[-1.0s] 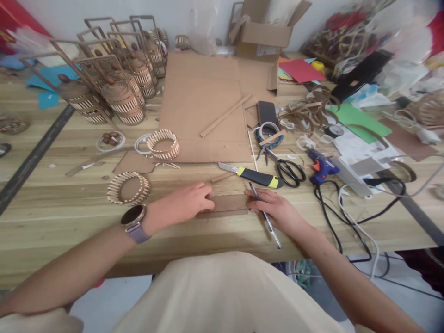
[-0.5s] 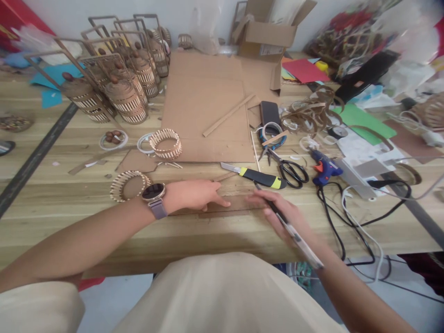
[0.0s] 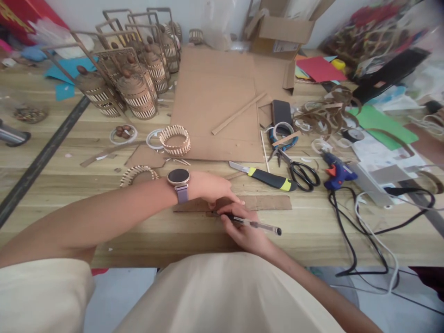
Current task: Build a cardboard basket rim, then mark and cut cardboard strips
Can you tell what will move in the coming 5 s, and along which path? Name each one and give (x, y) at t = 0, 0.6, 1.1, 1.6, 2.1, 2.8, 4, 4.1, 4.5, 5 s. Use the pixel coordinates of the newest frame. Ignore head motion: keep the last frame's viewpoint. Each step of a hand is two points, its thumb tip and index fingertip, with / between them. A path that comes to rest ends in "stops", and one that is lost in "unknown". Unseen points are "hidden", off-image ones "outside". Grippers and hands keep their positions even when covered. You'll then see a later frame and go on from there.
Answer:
clear pen with black grip: (250, 223) (239, 225) (244, 228) (276, 223) (288, 226) (339, 228) (258, 141) stops
long cardboard strip: (234, 203) (234, 203) (234, 203) (232, 206) (232, 206) (232, 206) (238, 148) stops
short cardboard strip: (231, 213) (231, 213) (231, 213) (231, 213) (231, 213) (231, 213) (233, 211) (234, 212) (229, 211) (222, 209)
black and yellow utility knife: (264, 177) (264, 177) (264, 177) (264, 177) (264, 177) (264, 177) (264, 177) (264, 177) (265, 179) (254, 213)
left hand: (213, 202)/(243, 205) (213, 200)/(244, 205) (211, 201)/(244, 205) (211, 203)/(246, 204) (211, 203)/(249, 204) (211, 203)/(247, 205) (210, 218)/(216, 208) (213, 218)/(219, 208) (208, 209)/(213, 207) (207, 222)/(212, 215)
right hand: (224, 214)/(218, 216) (217, 216)/(212, 217) (219, 216)/(213, 218) (247, 214)/(241, 217) (257, 215)/(251, 218) (293, 211)/(287, 213) (274, 143)/(264, 134) (272, 152)/(265, 152) (265, 184)/(259, 174) (252, 214)/(249, 214)

